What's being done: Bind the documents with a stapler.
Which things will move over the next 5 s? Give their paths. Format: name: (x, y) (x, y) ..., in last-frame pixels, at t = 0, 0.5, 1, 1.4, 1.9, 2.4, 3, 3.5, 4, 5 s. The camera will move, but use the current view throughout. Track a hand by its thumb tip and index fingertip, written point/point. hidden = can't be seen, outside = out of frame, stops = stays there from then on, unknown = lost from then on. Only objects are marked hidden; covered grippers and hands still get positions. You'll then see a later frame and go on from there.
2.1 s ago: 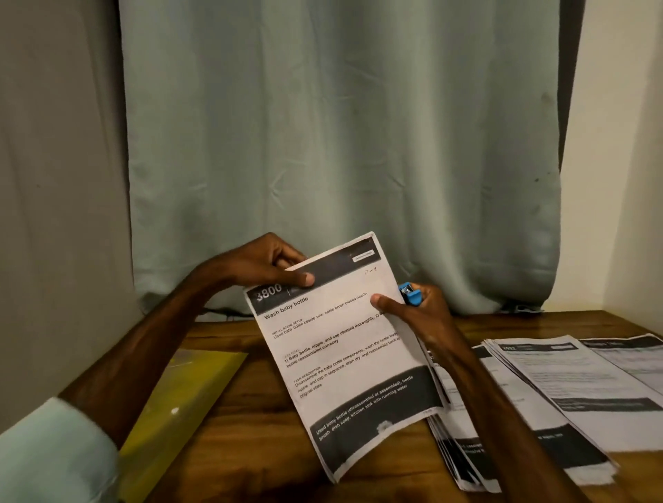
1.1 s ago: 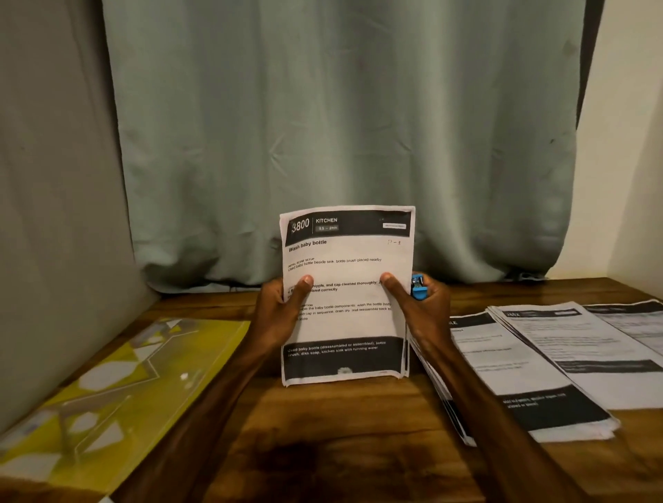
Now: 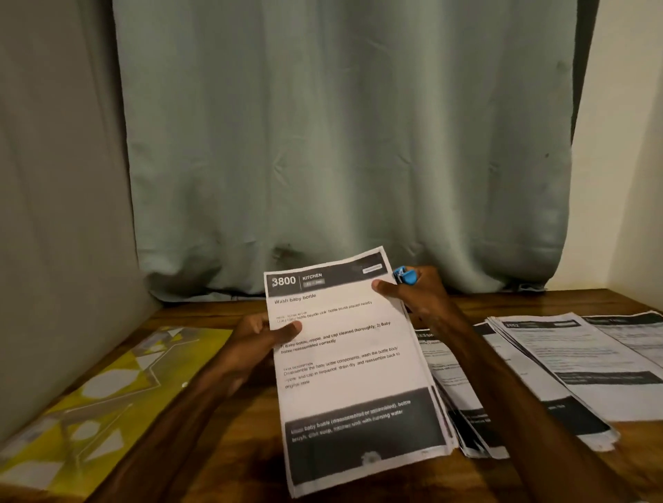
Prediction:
"3800 Kitchen" paper stack: (350, 361) (355, 415) (355, 419) (358, 422) (362, 423) (367, 430) stops
small blue stapler: (407, 276) (380, 320) (379, 337) (378, 340) (391, 328) (382, 335) (373, 332) (369, 331) (379, 316) (384, 328)
left hand: (298, 328)/(299, 322) (345, 315)/(340, 299) (348, 326)/(346, 327) (344, 335)/(344, 332) (343, 333)/(345, 332) (343, 338)/(343, 336) (343, 337)/(344, 334) stops
right hand: (375, 284)/(386, 288) (352, 336)/(362, 335) (353, 348)/(360, 348) (355, 350)/(360, 348) (370, 319)/(379, 342) (363, 321)/(366, 333) (361, 342)/(358, 322) (362, 342)/(361, 325) (368, 322)/(373, 309) (375, 315)/(375, 320)

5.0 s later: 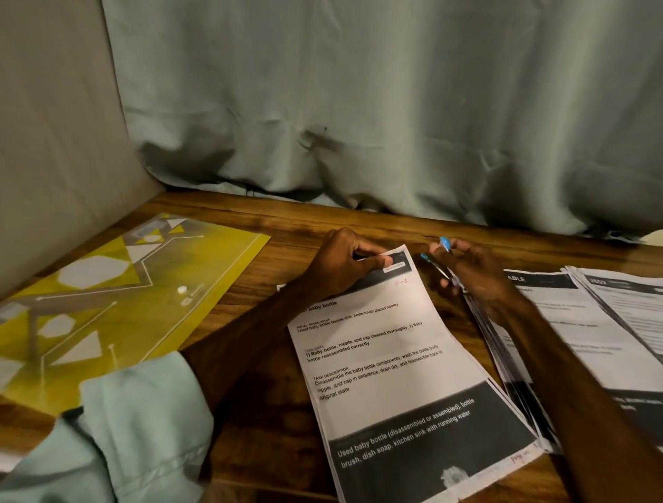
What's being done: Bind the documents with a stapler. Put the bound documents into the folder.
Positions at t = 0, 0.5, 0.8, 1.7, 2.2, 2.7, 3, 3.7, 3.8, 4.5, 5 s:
"3800 Kitchen" paper stack: (398, 371) (398, 371) (398, 371) (403, 375) (404, 373) (401, 373) (398, 374) (396, 366) (397, 366) (399, 362) (392, 359)
small blue stapler: (441, 260) (415, 254) (426, 255) (414, 262) (411, 262) (408, 261) (418, 260) (406, 257) (407, 257) (407, 255) (447, 240)
left hand: (386, 258)/(388, 256) (386, 258)/(390, 255) (386, 257)/(388, 254) (392, 257)/(394, 247) (390, 258)/(392, 249) (388, 254)/(392, 250) (400, 256)/(404, 247) (390, 264)/(390, 253) (385, 269)/(383, 259) (382, 264)/(380, 259) (378, 263)/(376, 259)
right hand: (433, 243)/(430, 248) (416, 257)/(409, 236) (426, 267)/(421, 238) (413, 267)/(400, 252) (410, 266)/(398, 253) (403, 264)/(395, 253) (401, 263)/(391, 250) (402, 258)/(396, 246) (404, 258)/(398, 247) (404, 257)/(401, 247) (437, 231)/(430, 248)

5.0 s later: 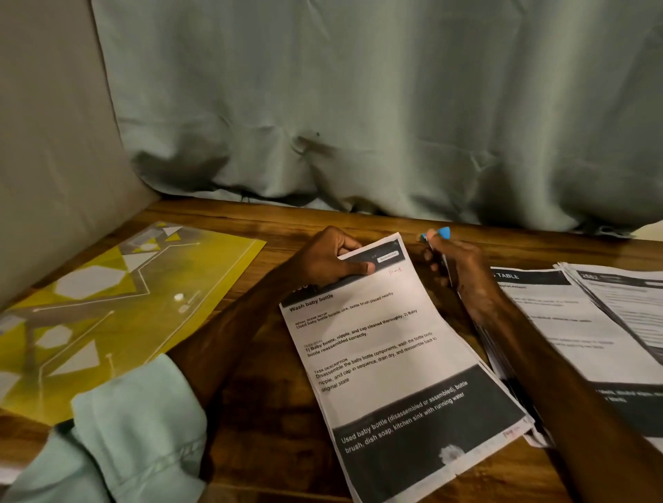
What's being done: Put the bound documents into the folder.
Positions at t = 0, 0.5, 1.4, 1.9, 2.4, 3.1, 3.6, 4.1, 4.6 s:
"3800 Kitchen" paper stack: (390, 359) (391, 371) (389, 379) (367, 332) (374, 269) (330, 301) (335, 304) (328, 306) (328, 306)
small blue stapler: (439, 240) (435, 247) (443, 247) (424, 260) (456, 248) (427, 263) (413, 277) (412, 274) (422, 273)
left hand: (372, 265)/(371, 261) (382, 270)/(378, 271) (384, 270)/(381, 269) (357, 234)/(358, 231) (337, 234)/(332, 241) (304, 264)/(282, 239) (353, 273)/(350, 257) (381, 281)/(380, 264) (414, 309)/(416, 300)
right hand: (429, 232)/(423, 249) (405, 250)/(418, 252) (409, 258)/(412, 263) (396, 271)/(409, 285) (423, 251)/(427, 263) (404, 261)/(415, 283) (408, 281)/(414, 270) (408, 279)/(414, 269) (434, 258)/(432, 260)

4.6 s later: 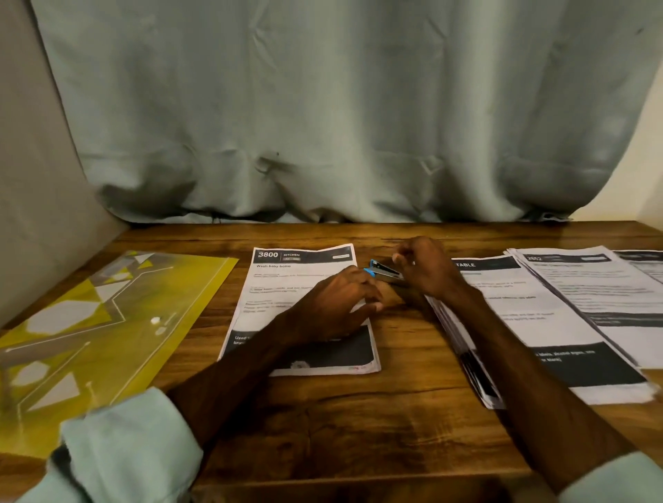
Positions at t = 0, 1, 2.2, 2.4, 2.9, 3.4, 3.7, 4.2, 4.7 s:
"Dressing Table" paper stack: (521, 325) (528, 328) (516, 211) (509, 245) (507, 259) (439, 358) (424, 362) (418, 366) (428, 329)
left hand: (380, 305)/(382, 297) (484, 314)/(446, 293) (425, 217)/(424, 193) (434, 233)/(425, 211) (432, 225)/(429, 208) (346, 301)/(309, 256) (403, 270)/(387, 250) (395, 269)/(387, 256) (346, 247)/(340, 245)
right hand: (394, 257)/(393, 259) (477, 324)/(476, 310) (569, 226)/(568, 210) (557, 247)/(555, 229) (553, 236)/(550, 220) (443, 304)/(436, 297) (423, 306)/(415, 296) (407, 277)/(401, 273) (448, 253)/(444, 256)

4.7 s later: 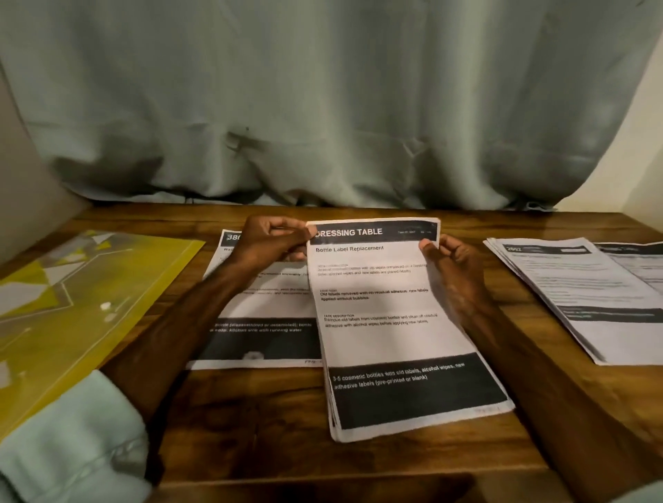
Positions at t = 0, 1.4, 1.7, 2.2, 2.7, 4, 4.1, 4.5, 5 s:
"Dressing Table" paper stack: (393, 319) (385, 348) (349, 255) (425, 230) (469, 271) (414, 304) (419, 311) (435, 280) (454, 275)
left hand: (313, 232)/(309, 230) (345, 278)/(343, 266) (303, 216)/(298, 215) (347, 200)/(344, 199) (402, 259)/(391, 253) (363, 257)/(354, 240) (374, 266)/(356, 244) (382, 261)/(368, 234) (383, 331)/(378, 323)
right hand: (421, 241)/(417, 244) (375, 237)/(367, 230) (471, 245)/(466, 229) (513, 228)/(521, 223) (552, 284)/(568, 272) (544, 294)/(524, 304) (529, 314)/(511, 320) (513, 313)/(501, 322) (513, 325)/(502, 331)

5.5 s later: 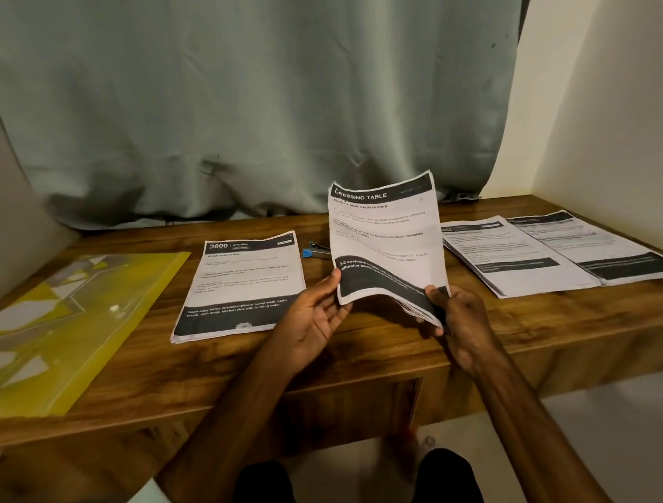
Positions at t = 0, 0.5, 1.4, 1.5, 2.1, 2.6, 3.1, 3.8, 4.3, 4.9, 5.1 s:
"Dressing Table" paper stack: (386, 244) (375, 251) (383, 290) (383, 293) (391, 295) (393, 295) (398, 294) (392, 293) stops
left hand: (341, 278)/(345, 276) (327, 268)/(327, 276) (334, 289)/(324, 284) (332, 287)/(324, 282) (331, 268)/(338, 275) (333, 272)/(337, 274) (322, 270)/(332, 272) (343, 265)/(337, 268) (325, 280)/(323, 287) (342, 277)/(336, 283) (340, 275)/(338, 280)
right hand: (428, 287)/(418, 295) (428, 287)/(415, 290) (332, 272)/(323, 275) (332, 276)/(325, 275) (338, 258)/(330, 264) (341, 255)/(332, 262) (344, 255)/(339, 260) (345, 256)/(338, 264) (338, 256)/(333, 264) (341, 257)/(336, 265) (338, 261)/(334, 265)

